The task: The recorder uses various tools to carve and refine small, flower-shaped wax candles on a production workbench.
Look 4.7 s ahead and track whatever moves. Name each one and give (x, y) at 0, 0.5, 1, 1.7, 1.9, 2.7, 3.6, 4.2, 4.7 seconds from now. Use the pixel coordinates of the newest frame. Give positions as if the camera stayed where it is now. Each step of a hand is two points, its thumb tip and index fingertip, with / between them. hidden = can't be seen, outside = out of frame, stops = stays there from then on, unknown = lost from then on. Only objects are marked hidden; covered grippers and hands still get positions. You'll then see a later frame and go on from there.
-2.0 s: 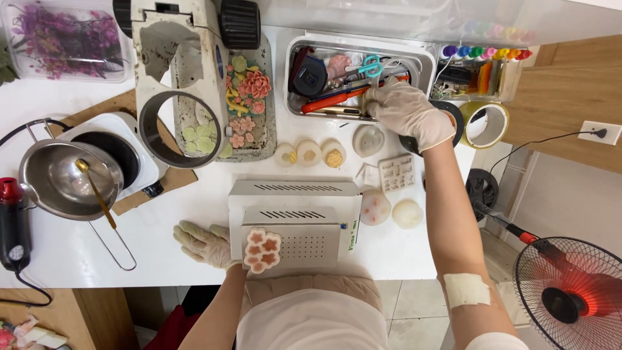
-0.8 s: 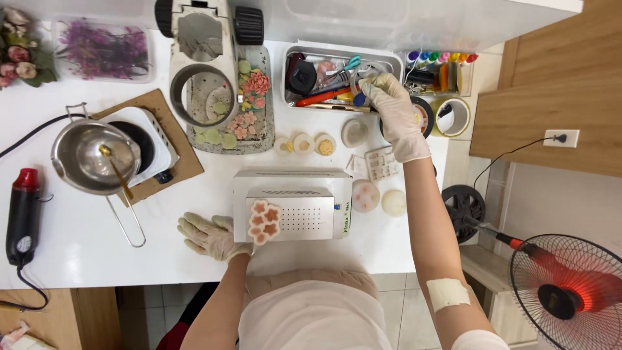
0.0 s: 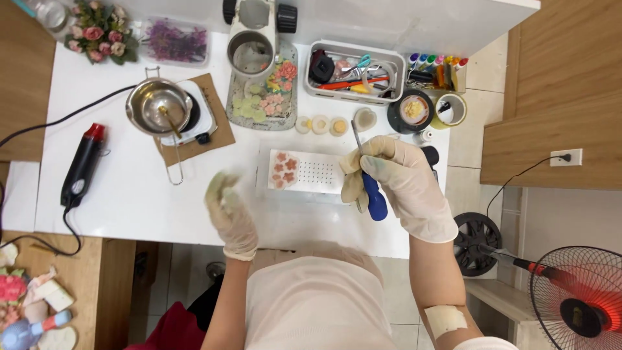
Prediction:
blue-handled carving tool: (369, 183) (309, 209) (248, 204) (185, 156) (159, 148) (183, 147) (196, 147) (196, 145) (209, 147)
black heat gun with red nozzle: (83, 165) (83, 165) (83, 165) (80, 155) (67, 151) (47, 187) (132, 166) (137, 165) (139, 166)
left hand: (234, 193)/(224, 176) (306, 209)/(304, 193) (233, 192)/(234, 180) (92, 179)/(59, 169) (79, 179)/(74, 171) (2, 216)/(65, 164) (111, 185)/(132, 151) (117, 181)/(135, 150) (117, 180)/(142, 149)
right hand: (365, 162)/(355, 163) (315, 211)/(315, 207) (256, 229)/(254, 207) (190, 159)/(187, 172) (161, 150)/(162, 166) (185, 151)/(180, 163) (201, 152)/(198, 161) (201, 150)/(199, 160) (213, 154)/(212, 158)

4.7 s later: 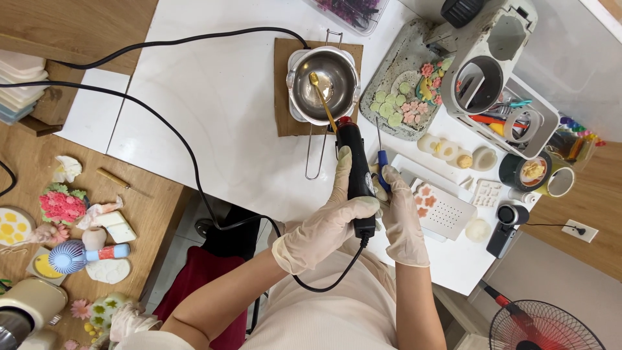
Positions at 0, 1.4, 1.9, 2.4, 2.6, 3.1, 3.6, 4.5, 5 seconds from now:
left hand: (368, 205)/(353, 153) (371, 209)/(346, 155) (372, 210)/(352, 160) (383, 209)/(355, 155) (385, 209)/(355, 157) (391, 204)/(355, 153) (402, 212)/(356, 153) (406, 207)/(360, 148) (403, 204)/(359, 144)
right hand: (388, 171)/(378, 170) (387, 171)/(377, 173) (389, 171)/(378, 173) (393, 174)/(380, 175) (396, 172)/(384, 173) (391, 182)/(386, 169) (390, 179)/(383, 167) (401, 185)/(393, 176) (405, 188)/(396, 179)

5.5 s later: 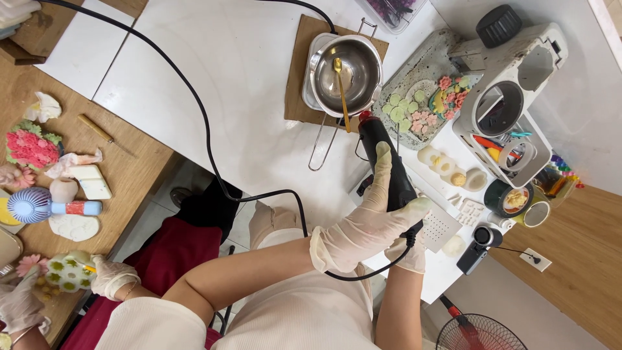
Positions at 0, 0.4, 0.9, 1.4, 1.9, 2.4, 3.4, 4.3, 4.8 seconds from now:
blue-handled carving tool: hidden hidden hidden (400, 138) (383, 122) (378, 116) (383, 113) stops
black heat gun with red nozzle: (389, 173) (385, 171) (385, 171) (383, 178) (384, 171) (377, 174) (364, 153) stops
left hand: (423, 210)/(384, 145) (421, 204)/(378, 143) (419, 208)/(379, 142) (403, 214)/(381, 150) (396, 205)/(378, 144) (385, 198)/(375, 137) (361, 179)/(359, 119) (362, 173)/(359, 117) (363, 173)/(362, 117)
right hand: (412, 189)/(399, 177) (413, 192)/(400, 181) (410, 191)/(394, 178) (404, 154)/(397, 147) (385, 137)/(388, 127) (376, 125)/(377, 119) (379, 123)/(378, 117) stops

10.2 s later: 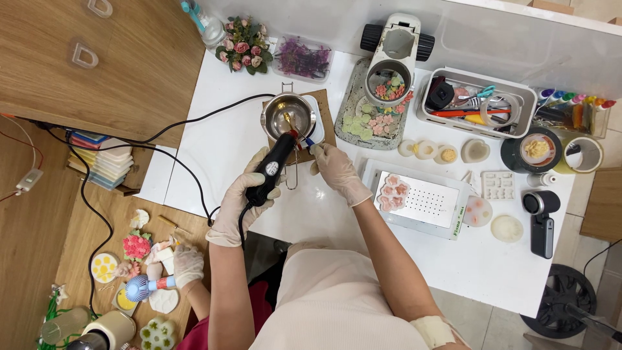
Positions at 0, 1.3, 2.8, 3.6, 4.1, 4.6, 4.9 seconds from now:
right hand: (314, 147)/(315, 151) (313, 151)/(315, 151) (310, 160)/(316, 152) stops

